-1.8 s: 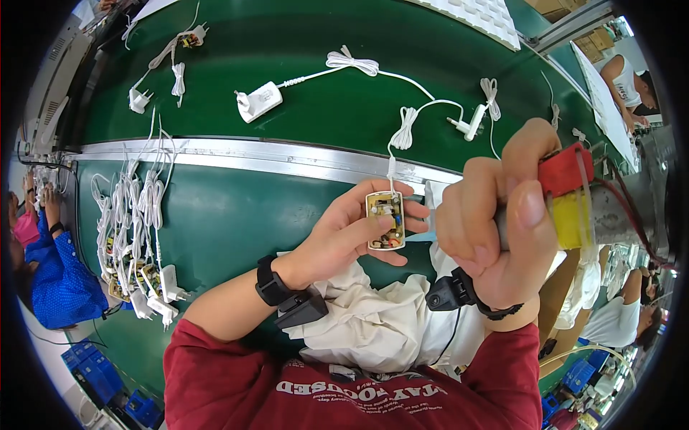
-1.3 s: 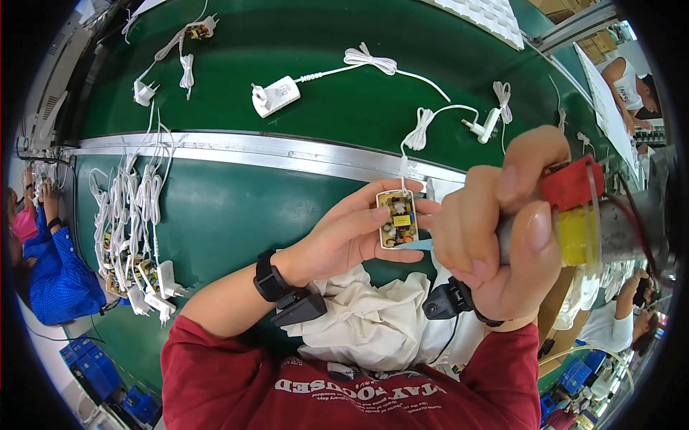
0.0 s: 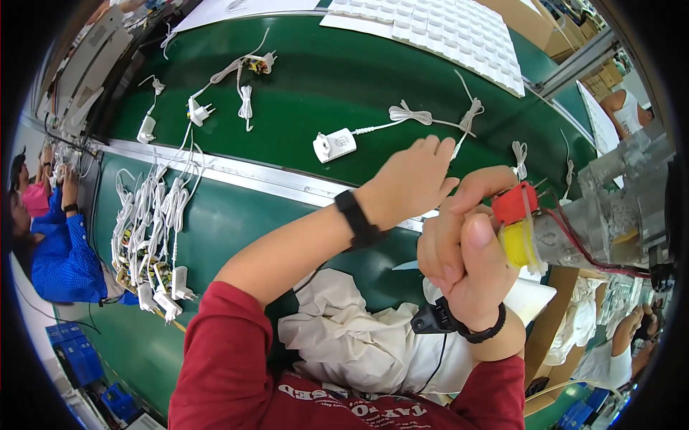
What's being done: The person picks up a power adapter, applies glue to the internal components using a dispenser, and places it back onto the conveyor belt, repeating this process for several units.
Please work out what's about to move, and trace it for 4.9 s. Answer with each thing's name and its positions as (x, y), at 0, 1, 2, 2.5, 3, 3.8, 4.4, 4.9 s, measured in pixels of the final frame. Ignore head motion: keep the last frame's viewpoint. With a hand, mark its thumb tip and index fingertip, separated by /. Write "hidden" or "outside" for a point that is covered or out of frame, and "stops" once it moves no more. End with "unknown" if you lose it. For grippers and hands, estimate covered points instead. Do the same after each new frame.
glue dispenser with blue nozzle: (521, 243) (512, 183) (474, 200) (465, 203) (437, 218) (510, 276) (558, 294) (580, 282)
white power adapter with cord: (335, 145) (399, 234) (376, 228) (375, 232) (380, 242) (453, 169) (477, 169) (477, 169)
white power adapter with cord: (259, 64) (259, 64) (259, 64) (259, 64) (259, 64) (259, 64) (365, 77) (438, 49)
left hand: (437, 177)/(439, 158) (403, 252)/(417, 224) (379, 231)/(396, 210) (374, 229)/(395, 210) (367, 229)/(393, 217) (447, 191)/(461, 171) (382, 81)/(372, 65) (468, 72)/(450, 39)
right hand: (482, 218)/(463, 197) (479, 155)/(470, 161) (442, 177)/(440, 181) (430, 195)/(431, 194) (405, 205)/(415, 201) (454, 258)/(438, 218) (524, 258)/(498, 227) (553, 265)/(527, 236)

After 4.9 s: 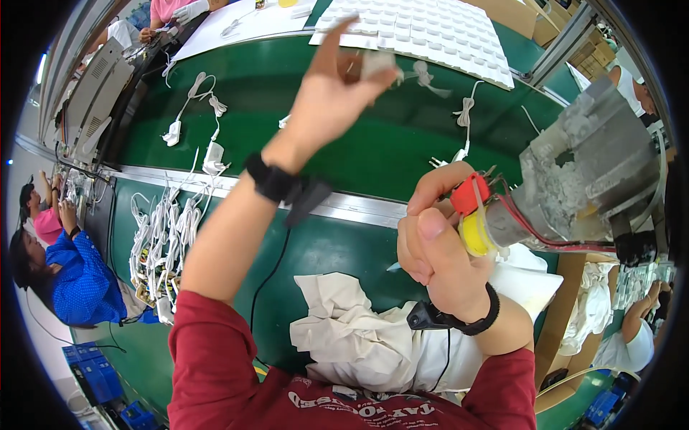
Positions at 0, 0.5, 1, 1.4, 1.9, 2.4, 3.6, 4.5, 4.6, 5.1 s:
glue dispenser with blue nozzle: (478, 232) (461, 239) (468, 164) (425, 157) (428, 159) (394, 188) (383, 199) (366, 226) (401, 220) (468, 231)
white power adapter with cord: (375, 68) (356, 169) (378, 220) (365, 214) (369, 220) (349, 216) (349, 220) hidden hidden hidden
white power adapter with cord: (284, 123) (284, 123) (284, 123) (284, 123) (284, 123) (284, 123) (284, 123) (284, 123) (284, 123) (399, 161)
left hand: (393, 83)/(380, 58) (364, 183)/(352, 167) (383, 226)/(392, 212) (374, 229)/(387, 208) (376, 233)/(388, 213) (357, 220)/(371, 207) (349, 220)/(372, 210) (423, 196)/(430, 168) (429, 205)/(436, 174) (416, 179)/(402, 146)
right hand: (425, 213)/(421, 199) (409, 219)/(408, 208) (431, 147)/(426, 146) (400, 139)/(406, 149) (401, 146)/(404, 149) (373, 178)/(381, 181) (362, 193)/(374, 194) (324, 205)/(336, 192) (354, 195)/(360, 188) (415, 201)/(408, 192)

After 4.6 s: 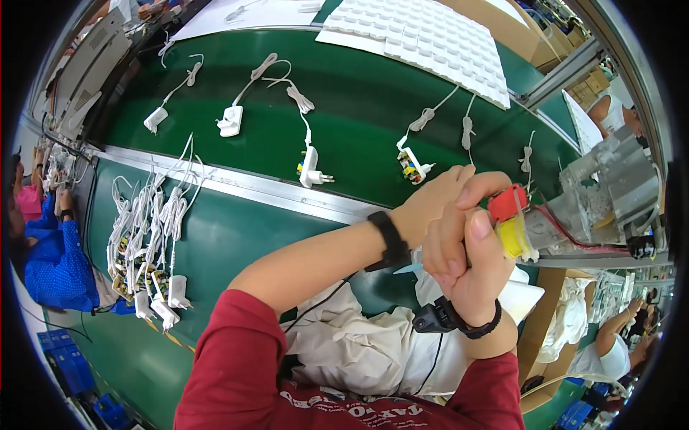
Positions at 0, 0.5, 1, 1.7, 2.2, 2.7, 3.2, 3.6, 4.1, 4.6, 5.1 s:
glue dispenser with blue nozzle: (514, 236) (552, 245) (523, 187) (499, 183) (479, 202) (477, 201) (465, 207) (503, 207) (519, 221) (519, 217) (519, 213)
white power adapter with cord: (412, 166) (460, 174) (427, 230) (418, 224) (398, 219) (396, 219) (399, 220) (425, 219) (526, 170) hidden hidden
white power adapter with cord: (310, 168) (310, 168) (310, 168) (310, 168) (310, 168) (310, 168) (310, 168) (310, 168) (351, 172) (390, 177) (425, 182)
left hand: (469, 216)/(475, 188) (447, 190)/(439, 156) (420, 237)/(424, 220) (415, 246)/(424, 223) (396, 227)/(407, 212) (394, 227)/(406, 212) (396, 228)/(410, 215) (416, 227)/(429, 210) (506, 179)/(512, 160) (460, 205)/(458, 191) (439, 196)/(436, 175)
right hand: (481, 212)/(463, 202) (525, 221)/(505, 211) (490, 172)/(486, 166) (475, 165)/(470, 169) (455, 182)/(449, 182) (454, 192)/(449, 193) (445, 198)/(444, 198) (469, 197)/(459, 191) (495, 204)/(481, 189) (492, 202)/(480, 189) (495, 191)/(481, 185)

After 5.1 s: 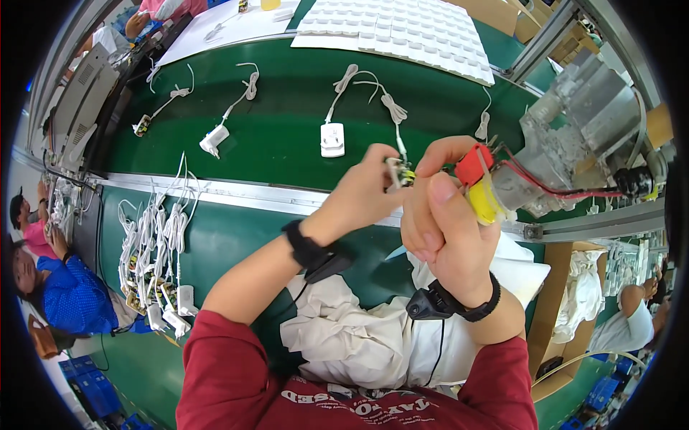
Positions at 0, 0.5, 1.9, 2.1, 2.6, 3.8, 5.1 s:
glue dispenser with blue nozzle: (486, 200) (481, 157) (451, 182) (447, 182) (430, 186) (447, 189) (456, 162)
white power adapter with cord: (398, 174) (380, 235) (362, 225) (357, 227) (360, 225) hidden hidden
white power adapter with cord: (333, 140) (333, 140) (333, 140) (333, 140) (333, 140) hidden (337, 218)
left hand: (407, 188)/(401, 164) (387, 244)/(394, 216) (368, 227)/(381, 206) (362, 225)/(378, 206) (352, 217)/(380, 206) (415, 158)/(411, 143) (373, 251)/(388, 225)
right hand: (439, 173)/(427, 168) (436, 140)/(430, 136) (407, 165)/(412, 171) (395, 171)/(402, 174) (388, 171)/(398, 175) (397, 169)/(395, 164) (412, 139)/(410, 146)

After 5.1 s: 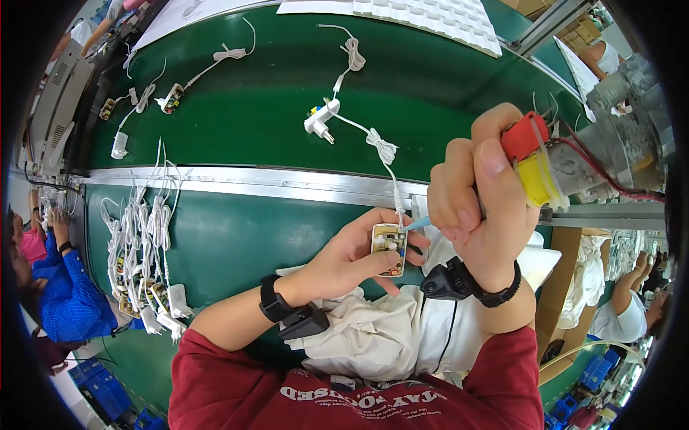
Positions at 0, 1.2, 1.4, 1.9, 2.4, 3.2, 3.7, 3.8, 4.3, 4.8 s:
glue dispenser with blue nozzle: (538, 178) (526, 227) (520, 228) (537, 226) (522, 234) (531, 204) (540, 188) (541, 187) (544, 189) (535, 223)
white power adapter with cord: (321, 118) (321, 118) (321, 118) (321, 118) (321, 118) (361, 230) (375, 256) (374, 254) (372, 258) (355, 245)
left hand: (399, 256)/(414, 224) (381, 222)/(406, 206) (381, 219)/(408, 208) (390, 217)/(410, 199) (485, 181)/(496, 162) (370, 200)/(369, 194) (397, 267)/(409, 229) (397, 267)/(409, 228) (394, 267)/(409, 228) (380, 237)/(394, 209)
right hand: (488, 140)/(475, 145) (473, 204)/(462, 191) (470, 209)/(460, 194) (479, 197)/(460, 181) (470, 212)/(453, 189) (476, 172)/(457, 161) (485, 148)/(471, 145) (493, 141)/(476, 152) (499, 143)/(482, 159) (488, 184)/(463, 177)

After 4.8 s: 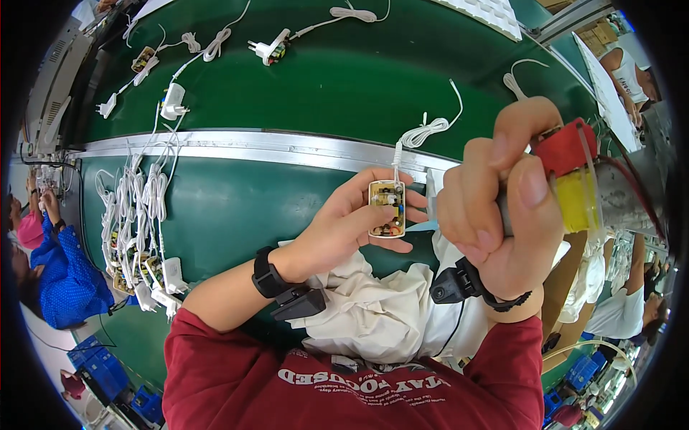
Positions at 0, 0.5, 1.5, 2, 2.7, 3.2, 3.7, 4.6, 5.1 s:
glue dispenser with blue nozzle: (576, 200) (571, 204) (562, 215) (565, 210) (550, 207) (575, 169) (571, 176) (568, 207) (560, 215)
white power adapter with cord: (386, 209) (386, 210) (398, 213) (421, 187) (442, 100) stops
white power adapter with cord: (273, 48) (273, 48) (273, 48) (273, 48) (346, 56) (386, 237) (377, 228) (359, 211) (343, 206)
left hand: (393, 209)/(409, 180) (392, 207)/(409, 181) (390, 197)/(423, 184) (413, 172)/(435, 154) (357, 70)/(347, 56) (397, 235)/(411, 206) unknown
right hand: (533, 151)/(501, 144) (525, 161)/(500, 160) (519, 195)/(497, 180) (522, 181)/(483, 143) (509, 171)/(478, 146) (534, 119)/(507, 123) (524, 123)/(504, 136) (520, 177)/(491, 164) (503, 187)/(476, 163)

